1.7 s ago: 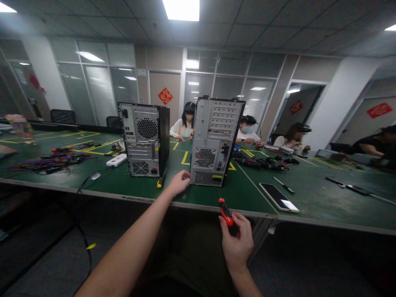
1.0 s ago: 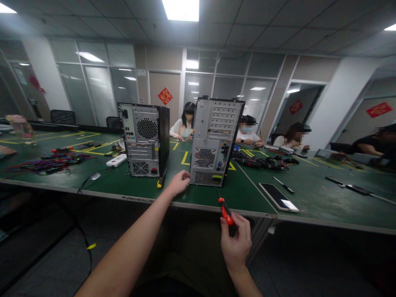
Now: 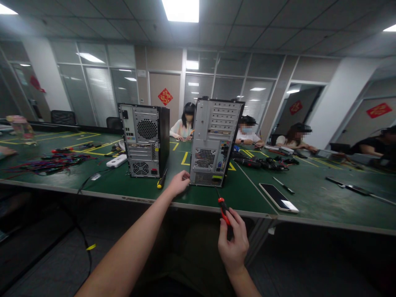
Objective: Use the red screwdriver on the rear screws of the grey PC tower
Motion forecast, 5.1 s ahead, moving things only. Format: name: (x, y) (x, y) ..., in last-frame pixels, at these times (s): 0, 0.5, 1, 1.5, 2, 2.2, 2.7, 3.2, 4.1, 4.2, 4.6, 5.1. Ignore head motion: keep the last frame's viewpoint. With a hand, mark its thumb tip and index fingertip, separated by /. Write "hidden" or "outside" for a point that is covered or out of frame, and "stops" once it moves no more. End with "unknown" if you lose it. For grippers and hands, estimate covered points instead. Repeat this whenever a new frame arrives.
right hand: (223, 221)/(225, 211) (222, 220)/(226, 213) (219, 219)/(226, 218) (219, 219)/(226, 217) (221, 219)/(225, 214) (221, 218)/(228, 219) (223, 221)/(226, 211) (224, 220)/(228, 216) (223, 212)/(224, 209) (224, 211)/(225, 208) (225, 210)/(228, 210) (225, 210)/(229, 212)

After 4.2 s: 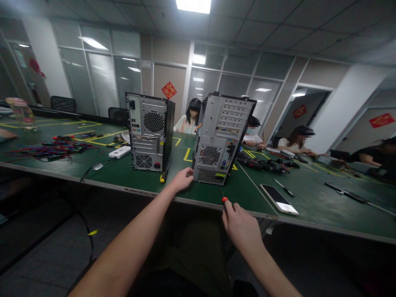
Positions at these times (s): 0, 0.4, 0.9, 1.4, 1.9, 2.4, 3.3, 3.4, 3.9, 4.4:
red and black screwdriver: (225, 204) (228, 204) (228, 206) (234, 210) (246, 189) (238, 182) (230, 175) stops
large grey open-sided PC tower: (221, 140) (221, 140) (221, 140) (221, 140) (221, 140) (221, 140) (220, 144) (220, 144) (221, 143) (235, 147)
left hand: (191, 178)/(195, 175) (190, 178)/(194, 176) (190, 179)/(194, 176) (191, 178)/(195, 176) (195, 176)/(195, 172) (196, 174)/(196, 172) (196, 175)/(199, 172) (196, 175)/(199, 173) (197, 175)/(200, 172) (208, 177)/(211, 173)
right hand: (225, 209)/(226, 206) (226, 208)/(229, 208) (226, 208)/(229, 210) (233, 210)/(235, 215) (244, 191)/(247, 193) (238, 171)/(241, 174) (235, 152)/(235, 150) (235, 152)/(235, 150) (237, 152)/(237, 151) (248, 154)/(249, 154)

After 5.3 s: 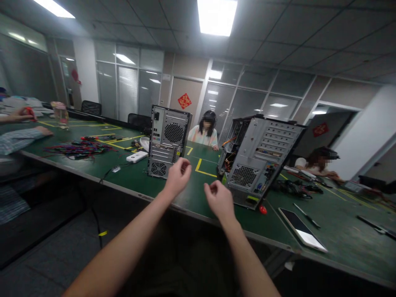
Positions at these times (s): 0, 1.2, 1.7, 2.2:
small black and silver PC tower: (168, 143) hidden (171, 146) (186, 150)
yellow and black screwdriver: (184, 167) (196, 169) (179, 161) (195, 167)
right hand: (208, 184)/(211, 190) (185, 168)/(188, 168) (179, 165)/(181, 164) (194, 170)/(195, 171)

